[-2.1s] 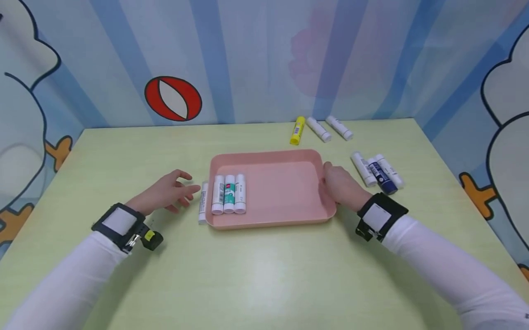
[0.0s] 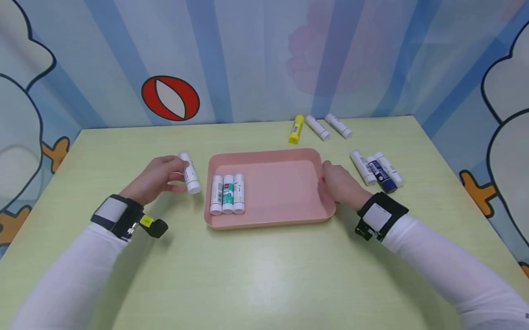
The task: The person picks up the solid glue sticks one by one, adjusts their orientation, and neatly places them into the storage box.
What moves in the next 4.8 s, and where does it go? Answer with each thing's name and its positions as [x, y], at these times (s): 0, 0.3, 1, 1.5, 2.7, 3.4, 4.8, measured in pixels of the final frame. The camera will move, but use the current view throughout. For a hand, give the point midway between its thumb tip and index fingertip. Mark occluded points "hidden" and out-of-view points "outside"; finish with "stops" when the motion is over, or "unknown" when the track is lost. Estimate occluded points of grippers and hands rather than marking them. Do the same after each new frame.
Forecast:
white glue stick: [189, 172] [209, 164] [254, 182] [254, 190] [250, 193] stops
left hand: [194, 161] [211, 152] [258, 167] [260, 175] [256, 177] [211, 169] [216, 186]
right hand: [316, 175] [316, 175] [316, 175] [316, 175] [316, 175] [316, 176] [325, 160]

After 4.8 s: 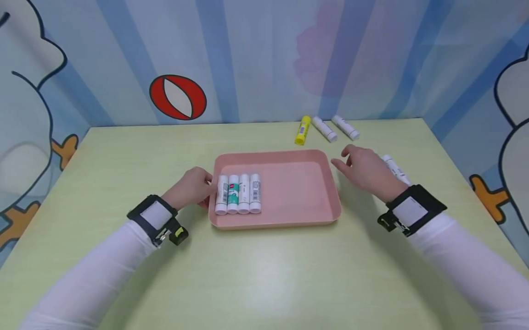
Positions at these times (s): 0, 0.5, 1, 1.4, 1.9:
right hand: [332, 162] [354, 165] [353, 171] stops

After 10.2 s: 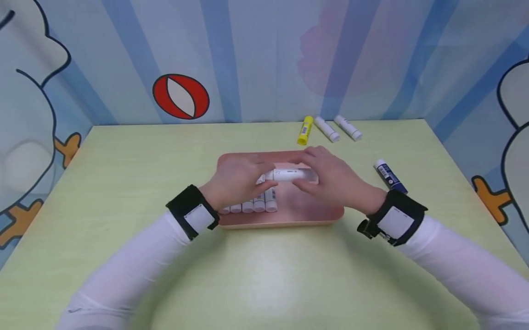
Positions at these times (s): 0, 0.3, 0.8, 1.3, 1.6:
white glue stick: [288, 175] [286, 157] [286, 159] [304, 150] [318, 157]
left hand: [274, 178] [278, 164] [280, 169] [234, 157] [217, 172]
right hand: [290, 171] [298, 146] [296, 147] [307, 138] [314, 142]

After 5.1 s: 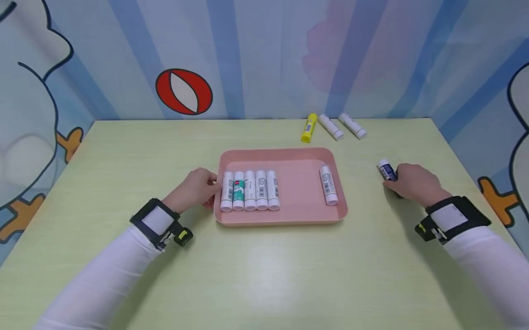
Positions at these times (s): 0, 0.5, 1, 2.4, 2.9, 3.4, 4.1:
navy blue glue stick: [393, 178] [382, 169] [335, 162] [289, 181] [284, 162] [288, 164] [308, 158]
left hand: [226, 186] [227, 185] [228, 158] [275, 183] [275, 172] [279, 177] [240, 174]
right hand: [381, 182] [371, 175] [330, 168] [290, 180] [297, 154] [297, 155] [313, 143]

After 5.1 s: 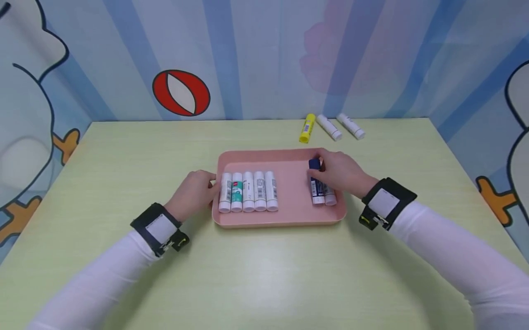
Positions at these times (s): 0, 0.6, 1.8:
right hand: [306, 166] [303, 173] [333, 134]

